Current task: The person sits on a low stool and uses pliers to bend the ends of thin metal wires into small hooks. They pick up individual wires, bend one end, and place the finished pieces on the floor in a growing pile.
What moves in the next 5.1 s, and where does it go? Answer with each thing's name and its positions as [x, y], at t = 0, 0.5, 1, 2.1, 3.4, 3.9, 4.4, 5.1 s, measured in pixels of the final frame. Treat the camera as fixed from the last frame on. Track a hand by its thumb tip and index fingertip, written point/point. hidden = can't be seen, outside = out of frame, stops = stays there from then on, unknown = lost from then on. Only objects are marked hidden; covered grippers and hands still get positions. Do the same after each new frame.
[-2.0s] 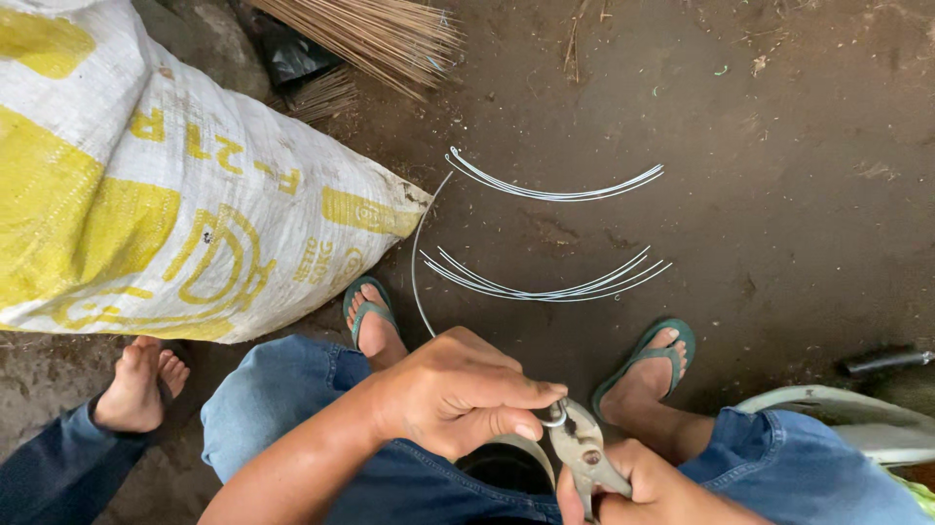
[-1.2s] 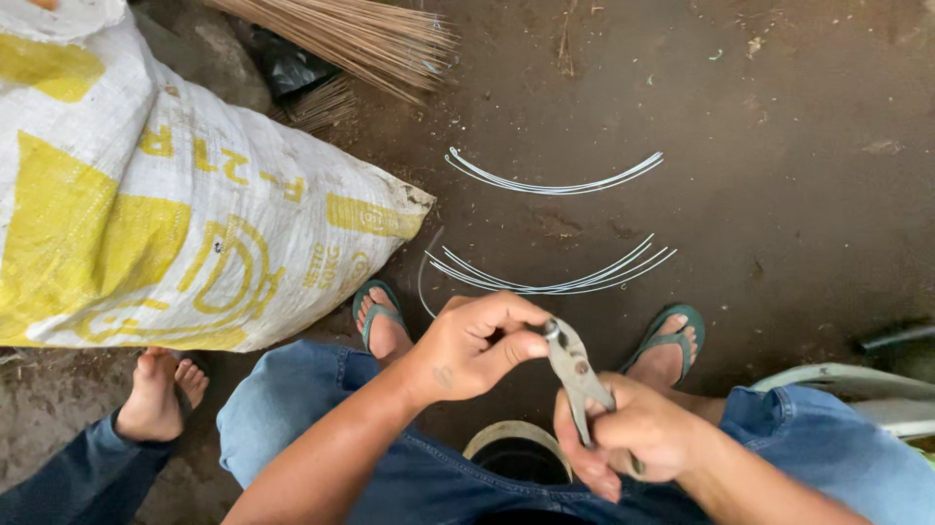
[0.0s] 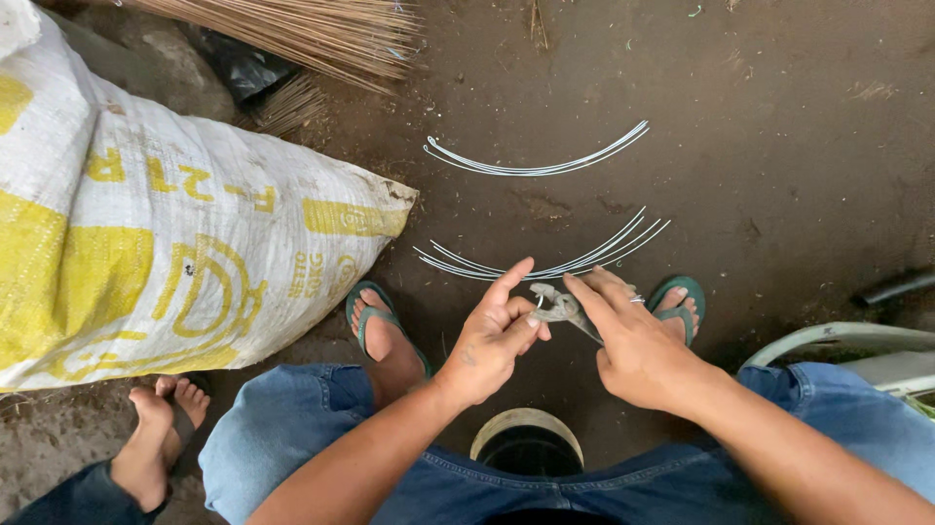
metal slip-joint pliers: [577, 316] [579, 314] [577, 311] [594, 314] [614, 338] [617, 350] [614, 364] [625, 281]
thin curved metal wire: [538, 303] [543, 306] [456, 366] [474, 372] [455, 352] [458, 350] [454, 335] [526, 286]
left hand: [537, 319]/[532, 267] [541, 322]/[545, 284] [545, 323]/[545, 286] [588, 330]/[569, 295] [617, 390]/[579, 335] [624, 406]/[582, 349] [630, 425]/[582, 369] [526, 291]/[515, 266]
right hand: [613, 350]/[571, 275] [609, 340]/[578, 284] [609, 329]/[576, 278] [608, 321]/[589, 291] [593, 325]/[604, 295] [590, 333]/[600, 307] [582, 348]/[593, 326] [620, 305]/[591, 269]

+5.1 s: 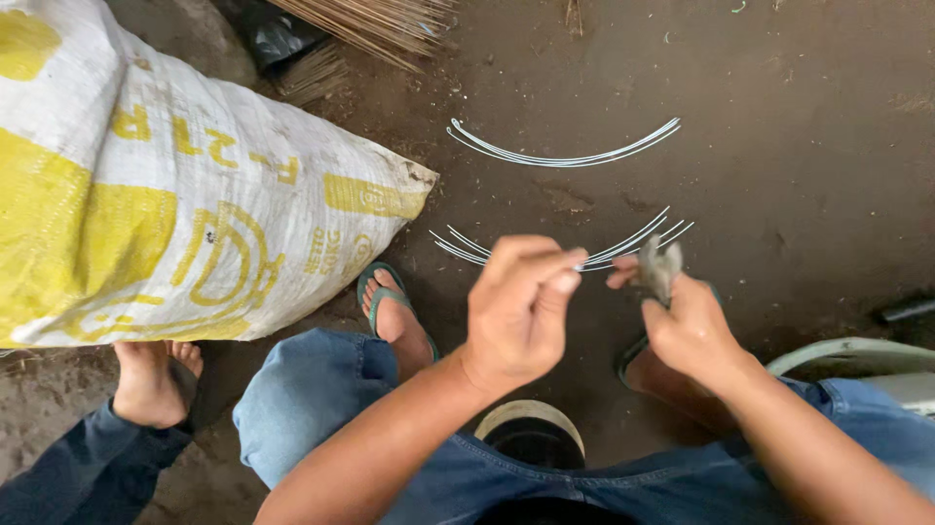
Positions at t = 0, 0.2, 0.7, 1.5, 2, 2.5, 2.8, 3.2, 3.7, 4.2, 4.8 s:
metal slip-joint pliers: [657, 277] [697, 258] [782, 256] [673, 297] [650, 302] [689, 319] [698, 335] [724, 328] [698, 325] [666, 311] [661, 318]
thin curved metal wire: [576, 268] [511, 324] [484, 289] [450, 394] [475, 396] [497, 407] [473, 426] [454, 443] [429, 441] [436, 421] [441, 405]
left hand: [575, 274]/[567, 248] [452, 193]/[463, 190] [368, 170]/[389, 166] [221, 396]/[228, 396] [258, 382]/[269, 377] [379, 395]/[368, 368] [646, 369]/[645, 311] [646, 367]/[662, 345] [648, 336]/[663, 303] [630, 310]/[643, 283] [619, 306]/[631, 282]
right hand: [650, 301]/[622, 262] [670, 289]/[651, 245] [743, 249]/[749, 235] [663, 280]/[659, 278] [631, 295]/[624, 292] [656, 315]/[647, 305] [670, 328]/[661, 323] [685, 321]/[680, 318] [684, 343]/[666, 310] [669, 342]/[655, 325] [682, 351]/[662, 296]

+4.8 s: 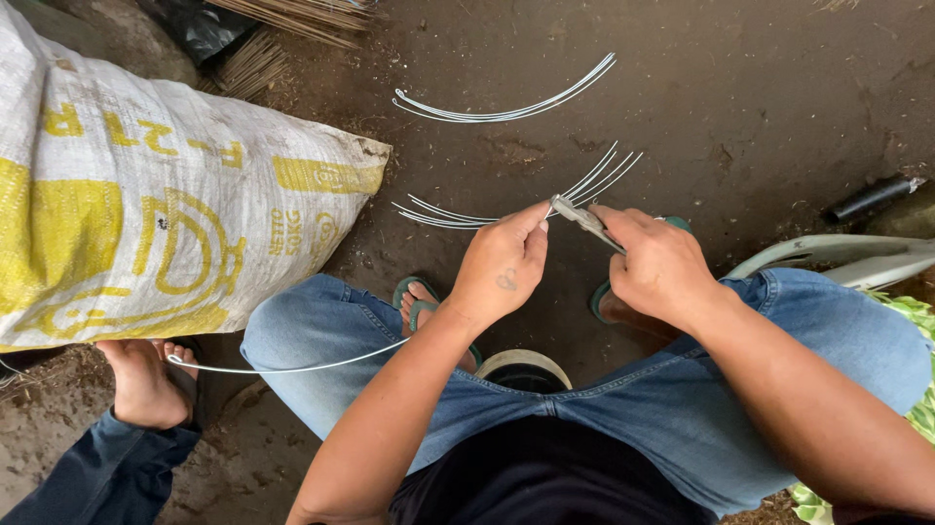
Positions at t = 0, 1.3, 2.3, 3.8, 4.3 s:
metal slip-joint pliers: [596, 229] [593, 228] [594, 233] [589, 244] [589, 254]
thin curved metal wire: [390, 347] [385, 353] [380, 364] [345, 336] [367, 341]
left hand: [546, 221]/[554, 197] [539, 235]/[546, 201] [541, 227]/[545, 210] [540, 234]/[550, 204] [542, 245]/[551, 211]
right hand: [622, 257]/[593, 207] [616, 246]/[601, 230] [608, 246]/[607, 244] [596, 264]/[600, 244] [602, 267]/[597, 248]

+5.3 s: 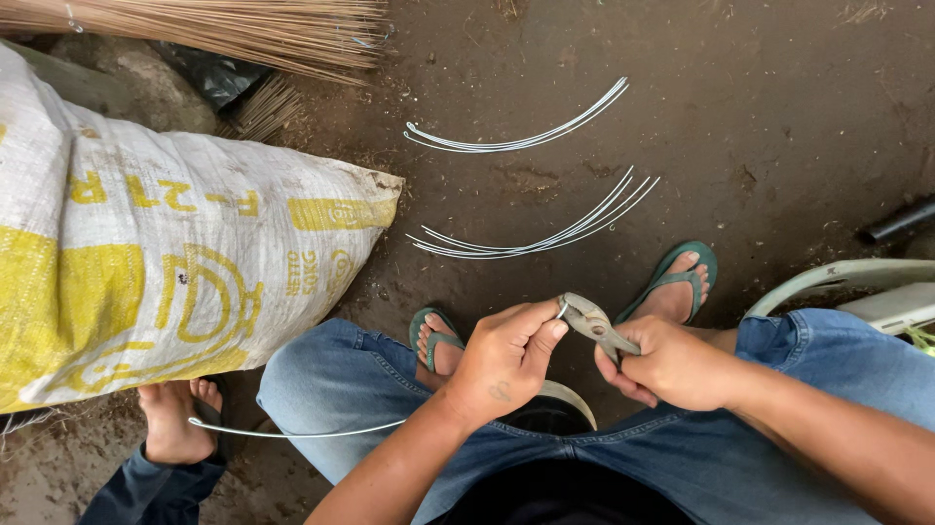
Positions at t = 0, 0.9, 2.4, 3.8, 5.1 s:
metal slip-joint pliers: [606, 335] [605, 349] [594, 299] [588, 276] [592, 291]
thin curved metal wire: [389, 424] [388, 432] [355, 461] outside [493, 407]
left hand: [563, 322]/[571, 302] [563, 325]/[562, 318] [526, 286]/[534, 258] [545, 281]/[536, 252] [553, 293]/[555, 279]
right hand: [621, 371]/[614, 380] [630, 398]/[617, 396] [614, 329]/[571, 290] [610, 298]/[617, 279] [607, 313]/[606, 287]

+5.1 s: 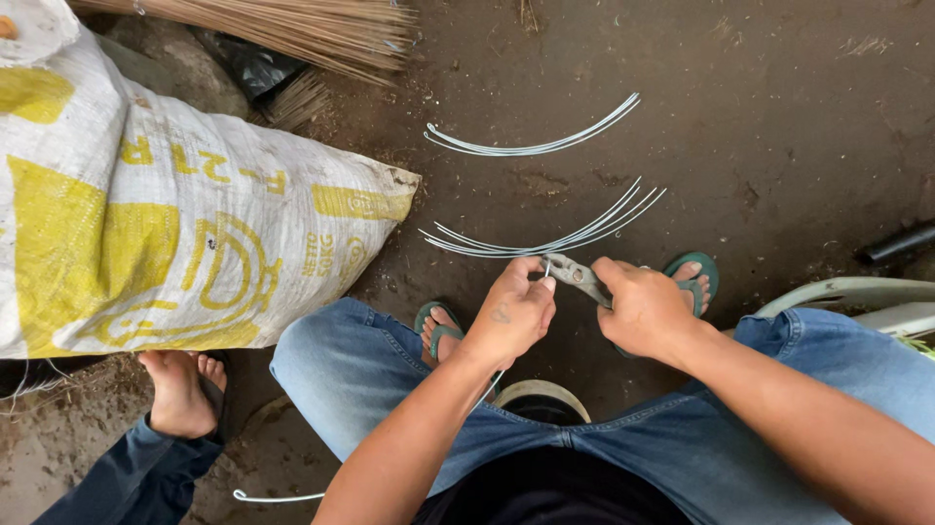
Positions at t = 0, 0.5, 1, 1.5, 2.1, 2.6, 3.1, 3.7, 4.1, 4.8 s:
metal slip-joint pliers: [590, 284] [588, 280] [617, 261] [667, 236] [700, 236] [829, 167] [841, 158] hidden hidden hidden
thin curved metal wire: [489, 388] [489, 380] [408, 428] [509, 371] [507, 355] [542, 262] [524, 203] [493, 192] [521, 178] hidden
left hand: [553, 281]/[556, 270] [550, 280]/[548, 263] [598, 306]/[564, 240] [333, 352]/[298, 332] [291, 380]/[299, 365] [475, 283]/[462, 270] [477, 197]/[480, 195] [469, 193]/[472, 193] [494, 175]/[500, 178] [553, 250]/[541, 243]
right hand: [604, 306]/[603, 281] [612, 303]/[601, 271] [602, 278]/[594, 278] [640, 248]/[633, 243] [668, 238]/[662, 232] [780, 162]/[779, 155] [808, 154]/[798, 143] [813, 251]/[786, 234] [821, 249]/[786, 230] [845, 245]/[796, 225]

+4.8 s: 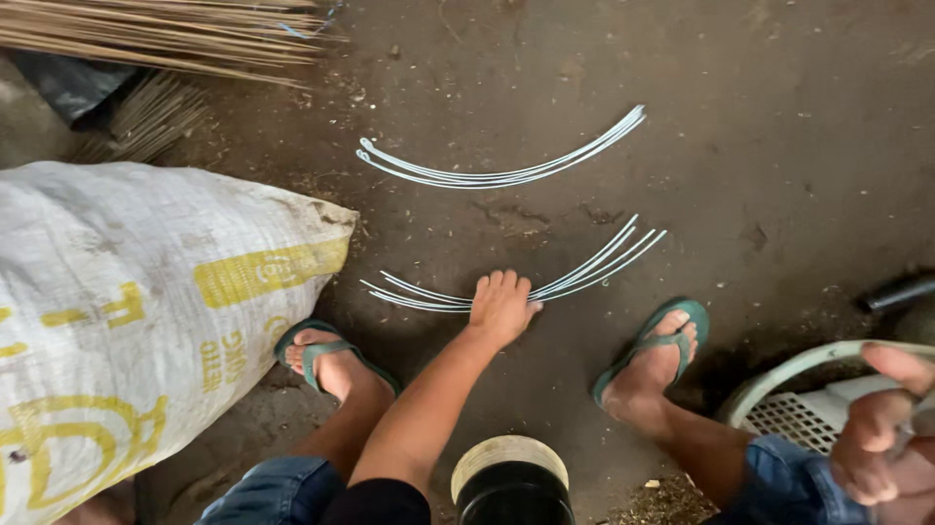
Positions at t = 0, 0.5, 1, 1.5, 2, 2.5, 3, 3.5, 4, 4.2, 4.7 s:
metal slip-joint pliers: hidden [933, 416] [907, 349] [757, 466] [629, 464] [655, 424] [636, 429] [642, 434] [641, 422] [632, 414] [631, 470]
thin curved metal wire: hidden [531, 291] [581, 298] [654, 467] [559, 486] [465, 403] [499, 427] [541, 442] [463, 426] [488, 451] [541, 440]
left hand: [538, 299]/[523, 286] [522, 292]/[524, 288] [568, 310]/[569, 307] outside [548, 491]/[550, 401] [475, 433]/[499, 383] [502, 447]/[519, 409] [542, 466]/[556, 424] [468, 454]/[495, 433] [492, 474]/[515, 449] [543, 460]/[554, 434]
right hand: outside/[870, 359] outside/[883, 375] [837, 368]/[826, 340] [685, 483]/[698, 455] [563, 497]/[578, 472] [632, 470]/[606, 403] [647, 488]/[614, 414] [654, 478]/[615, 430] [658, 473]/[618, 413] [659, 469]/[623, 423] [677, 514]/[632, 440]

